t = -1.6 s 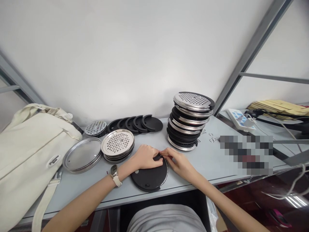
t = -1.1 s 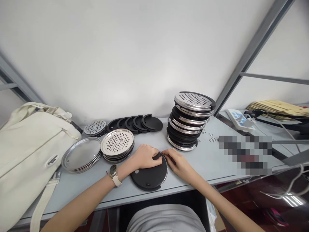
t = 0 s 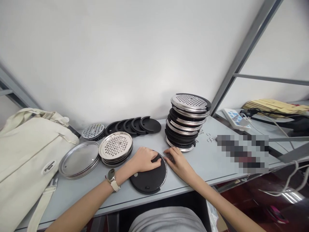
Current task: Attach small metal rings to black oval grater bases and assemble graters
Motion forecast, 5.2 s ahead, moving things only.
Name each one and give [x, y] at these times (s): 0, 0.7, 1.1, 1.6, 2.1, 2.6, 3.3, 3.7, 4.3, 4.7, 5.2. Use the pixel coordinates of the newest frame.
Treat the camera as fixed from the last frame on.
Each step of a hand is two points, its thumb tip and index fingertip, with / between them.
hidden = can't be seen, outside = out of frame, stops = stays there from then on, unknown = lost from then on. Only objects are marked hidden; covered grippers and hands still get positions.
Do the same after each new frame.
right hand: [167, 157]/[165, 156] [168, 155]/[166, 154] [169, 152]/[168, 156] [159, 153]/[161, 158] [161, 154]/[165, 160] [161, 155]/[166, 163] [161, 156]/[165, 164] [162, 157]/[165, 165] [162, 154]/[166, 162] [160, 157]/[164, 165] [160, 157]/[164, 165]

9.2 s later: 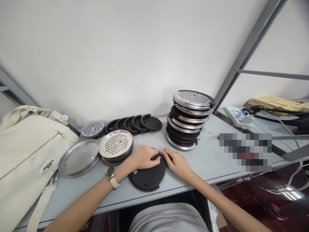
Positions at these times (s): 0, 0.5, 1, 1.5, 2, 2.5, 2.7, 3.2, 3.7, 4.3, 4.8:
right hand: [163, 152]/[166, 160] [162, 153]/[165, 160] [162, 154]/[165, 162] [162, 154]/[166, 162] [164, 152]/[162, 155] [164, 151]/[164, 153] [165, 151]/[164, 151] [164, 152]/[158, 150] stops

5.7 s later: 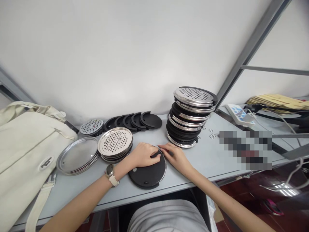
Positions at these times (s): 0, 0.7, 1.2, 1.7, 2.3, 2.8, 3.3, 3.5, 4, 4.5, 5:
right hand: [162, 149]/[157, 148] [163, 149]/[160, 150] [163, 149]/[159, 149] [164, 148]/[159, 147] [162, 150]/[157, 151] [164, 152]/[161, 152] [164, 152]/[158, 149] stops

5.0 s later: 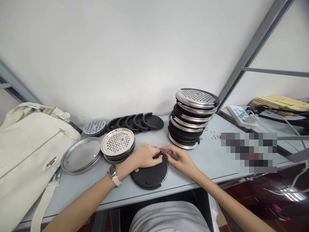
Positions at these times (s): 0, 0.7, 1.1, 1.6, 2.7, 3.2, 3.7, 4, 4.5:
right hand: [167, 154]/[161, 150] [167, 154]/[162, 151] [166, 154]/[161, 150] [166, 153]/[161, 151] [165, 152]/[160, 143] [165, 153]/[161, 145] [165, 153]/[161, 147] [164, 153]/[161, 150] [164, 153]/[161, 150]

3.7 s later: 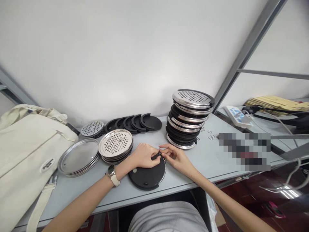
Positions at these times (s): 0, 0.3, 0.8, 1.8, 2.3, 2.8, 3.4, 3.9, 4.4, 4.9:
right hand: [162, 153]/[159, 148] [162, 153]/[159, 150] [162, 154]/[159, 151] [163, 154]/[159, 151] [163, 154]/[159, 151] [163, 153]/[160, 150] [163, 155]/[160, 152] [163, 153]/[160, 148] [162, 151]/[163, 155] [160, 155]/[168, 163]

